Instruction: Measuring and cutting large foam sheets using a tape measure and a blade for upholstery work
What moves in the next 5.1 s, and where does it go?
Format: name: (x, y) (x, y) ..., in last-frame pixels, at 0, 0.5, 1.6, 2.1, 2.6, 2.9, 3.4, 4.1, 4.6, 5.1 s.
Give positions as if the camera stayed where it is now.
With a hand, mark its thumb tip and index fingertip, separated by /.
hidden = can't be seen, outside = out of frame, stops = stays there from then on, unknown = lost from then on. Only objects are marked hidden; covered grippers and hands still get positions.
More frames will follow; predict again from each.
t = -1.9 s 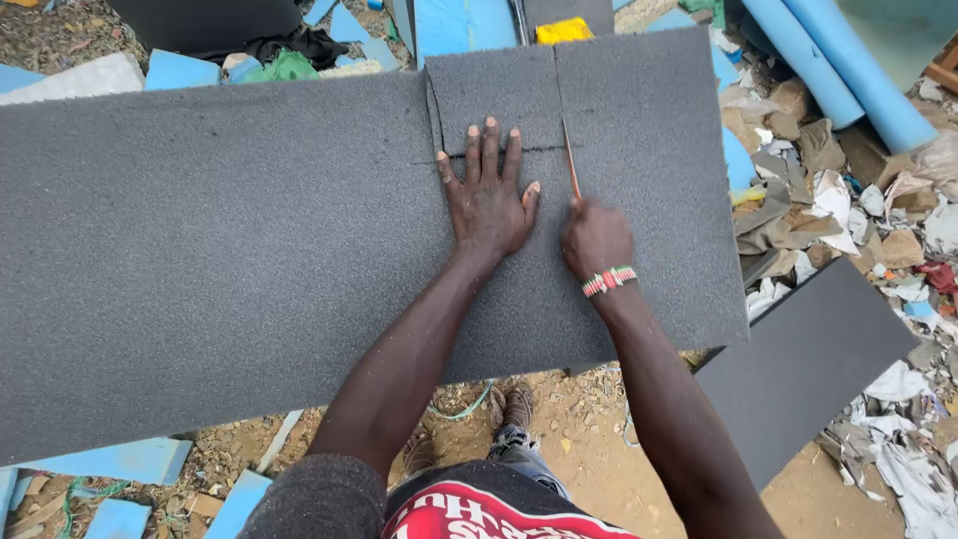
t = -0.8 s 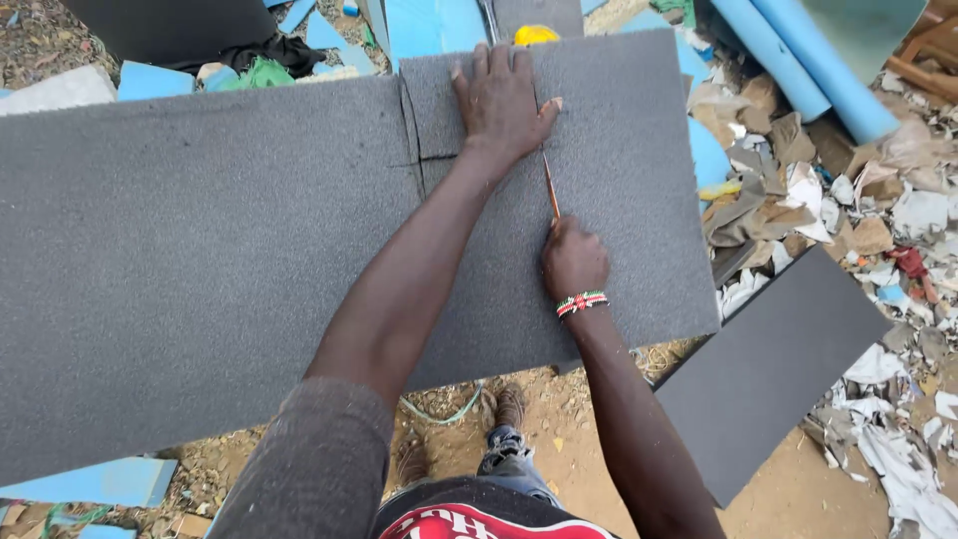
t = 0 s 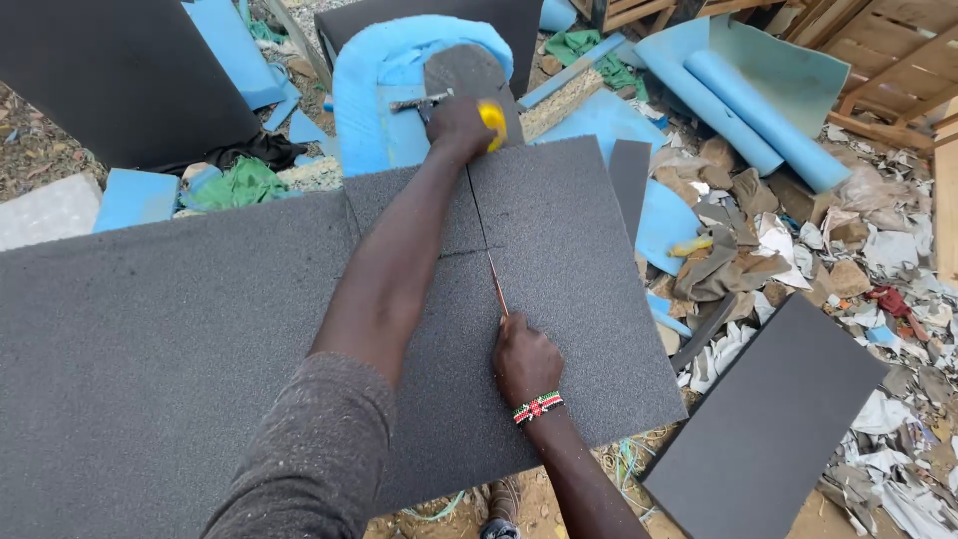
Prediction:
long orange blade: (497, 284) (505, 268) outside (727, 373) (808, 339) (759, 330) (675, 314) (495, 242) (522, 212) (521, 219)
yellow tape measure: (489, 126) (501, 195) hidden (470, 310) (457, 323) (452, 328) (362, 347) (347, 355) stops
rectangular dark grey foam panel: (569, 284) (569, 284) (569, 284) (589, 282) (624, 272) (836, 251) (614, 290) stops
left hand: (494, 130)/(470, 117) (513, 183)/(487, 171) unknown
right hand: (505, 323)/(510, 339) (511, 294)/(517, 309) outside (662, 376)/(660, 380) (737, 386)/(737, 359) (908, 319)/(889, 321) (644, 382)/(630, 378) (516, 330)/(514, 318) (518, 306)/(517, 314) (524, 316)/(525, 323)

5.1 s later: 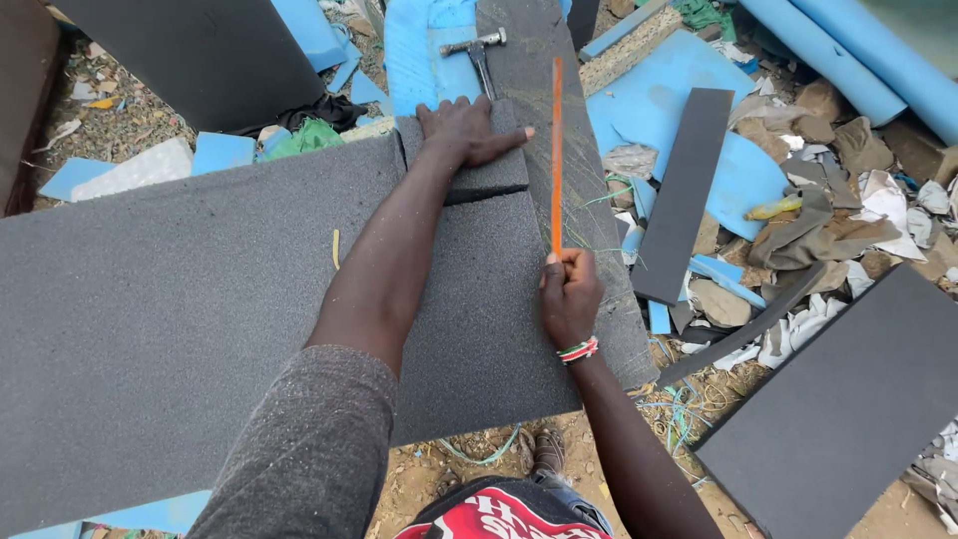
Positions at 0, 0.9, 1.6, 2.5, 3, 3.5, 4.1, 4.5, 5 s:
long orange blade: (557, 157) (522, 198) (573, 203) (821, 320) (527, 222) (516, 217) (522, 240) (536, 292) (560, 386)
small dark grey foam block: (464, 153) (459, 165) (448, 167) (727, 384) stops
left hand: (535, 133)/(488, 114) (523, 135)/(476, 125) (505, 131)/(465, 124) (547, 199)/(518, 187) (508, 223)/(488, 201) (509, 221)/(489, 199) (504, 221)/(490, 200) stops
right hand: (557, 259)/(559, 267) (576, 192)/(578, 193) (647, 196)/(651, 198) (773, 345)/(776, 349) (547, 311)/(555, 325) (530, 268)/(539, 280) (534, 294)/(545, 303) (544, 345)/(556, 357) (567, 435)/(580, 448)

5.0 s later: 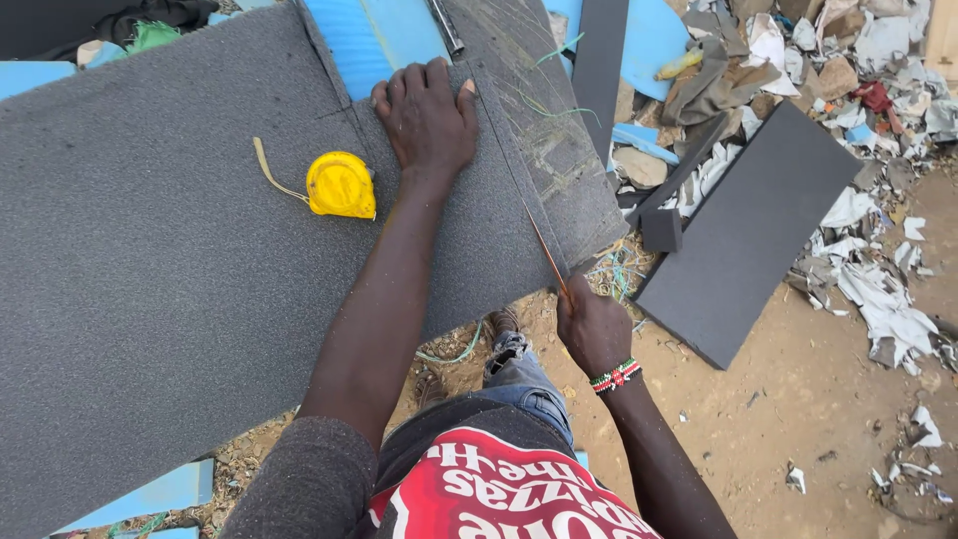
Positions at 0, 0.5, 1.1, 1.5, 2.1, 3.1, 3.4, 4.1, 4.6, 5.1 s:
long orange blade: (546, 252) (572, 323) (624, 362) (503, 138) (494, 129) (572, 329) (583, 359) (573, 167) (513, 113) (450, 24)
narrow dark grey foam strip: (519, 168) (519, 168) (519, 168) (519, 168) (519, 168) (519, 168) (519, 168) (606, 164) (601, 131) (583, 152)
left hand: (469, 85)/(444, 71) (469, 85)/(445, 67) (483, 72)/(449, 81) (460, 70)/(446, 89) (454, 59)/(447, 91) (464, 59)/(446, 87) (466, 61)/(442, 81) (499, 72)/(466, 75) (498, 77)/(474, 86) (472, 99)/(453, 66)
right hand: (562, 293)/(575, 301) (581, 359)/(595, 370) (611, 436)/(616, 448) (540, 234)/(550, 252) (516, 191)/(525, 202) (588, 374)/(599, 382) (596, 369)/(604, 381) (558, 242)/(568, 239) (526, 199)/(535, 199) (486, 134)/(497, 110)

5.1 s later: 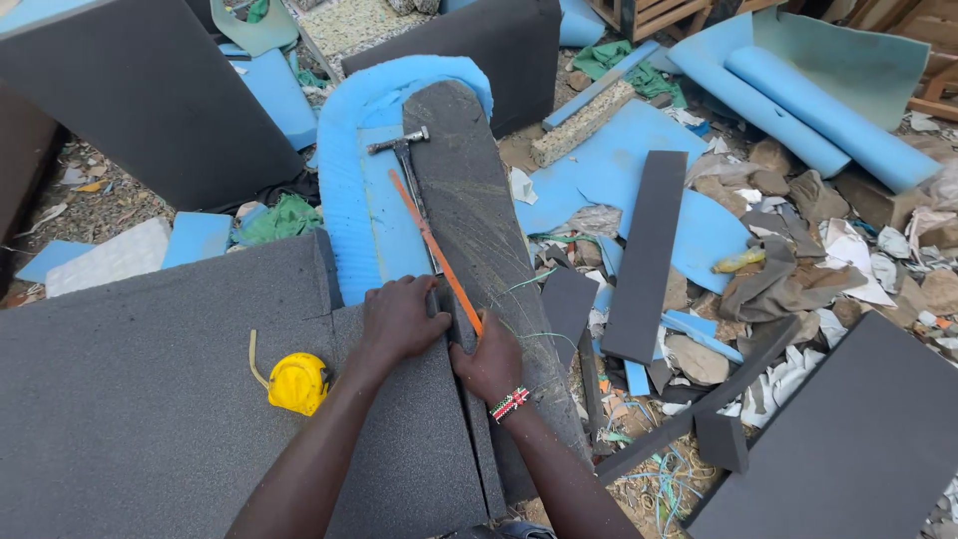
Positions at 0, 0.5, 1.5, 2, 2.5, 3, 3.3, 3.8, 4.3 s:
long orange blade: (437, 255) (543, 270) (491, 463) outside outside outside (538, 402) (534, 350) (714, 365)
narrow dark grey foam strip: (474, 412) (496, 397) (492, 378) (498, 381) (499, 380) (511, 375) (498, 441) (481, 360) (679, 295)
left hand: (445, 315)/(438, 284) (426, 305)/(421, 291) (457, 328)/(487, 281) (476, 324)/(470, 293) (478, 324)/(472, 291) (506, 312)/(503, 286) (497, 361)/(502, 329) (482, 496)/(472, 442) (489, 471)/(458, 408)
right hand: (456, 345)/(473, 324) (521, 363)/(537, 361) outside outside outside outside (506, 509)/(541, 487) (560, 448)/(567, 433) (685, 419)/(660, 409)

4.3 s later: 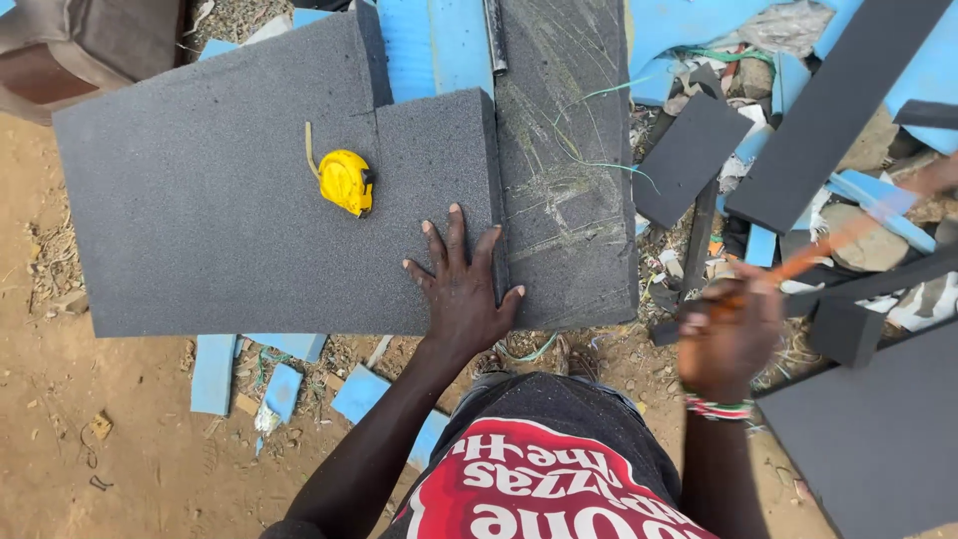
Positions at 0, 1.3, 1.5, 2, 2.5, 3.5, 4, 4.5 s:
long orange blade: (846, 232) (499, 118) (507, 172) (512, 208) (515, 253) (518, 335) (519, 381) (524, 358)
left hand: (519, 294)/(495, 228) (475, 91)/(485, 83) (476, 91)/(484, 84) (473, 93)/(481, 85) (475, 92)/(483, 90) (476, 94)/(483, 89) (483, 92)/(486, 89) (486, 87)/(490, 86)
right hand: (769, 290)/(740, 272) (505, 216)/(507, 236) (508, 259)/(513, 279) (512, 294)/(515, 315) (511, 334)/(510, 360) (511, 396)/(513, 423) (512, 420)/(514, 444) (524, 386)/(515, 404)

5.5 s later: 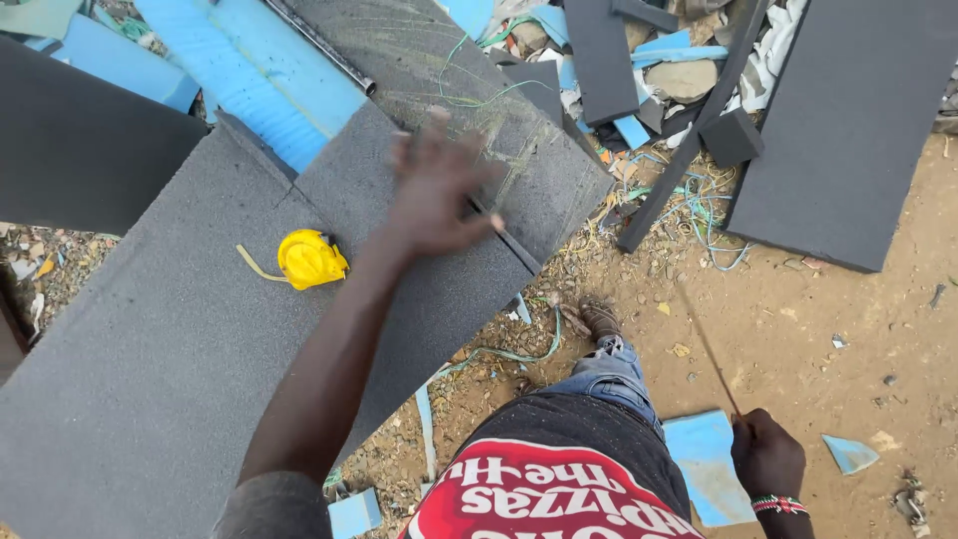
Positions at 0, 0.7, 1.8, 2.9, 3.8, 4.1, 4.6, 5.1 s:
long orange blade: (708, 352) (787, 153) (420, 151) (390, 135) (398, 212) (572, 202) (536, 87) (457, 121)
thin dark grey foam sliver: (506, 237) outside hidden hidden hidden hidden hidden hidden
left hand: (491, 202)/(474, 187) (485, 81)/(421, 38) (424, 174)/(381, 130) (395, 160)/(373, 140) (462, 200)/(409, 129) (460, 196)/(400, 122) (472, 206)/(399, 125) (444, 216)/(388, 190)
right hand: (732, 414)/(740, 428) (676, 282)/(685, 270) (460, 203)/(448, 182) (390, 136)/(371, 123) (476, 267)/(464, 243) (545, 234)/(529, 223) (524, 219)/(507, 227) (468, 214)/(466, 219)

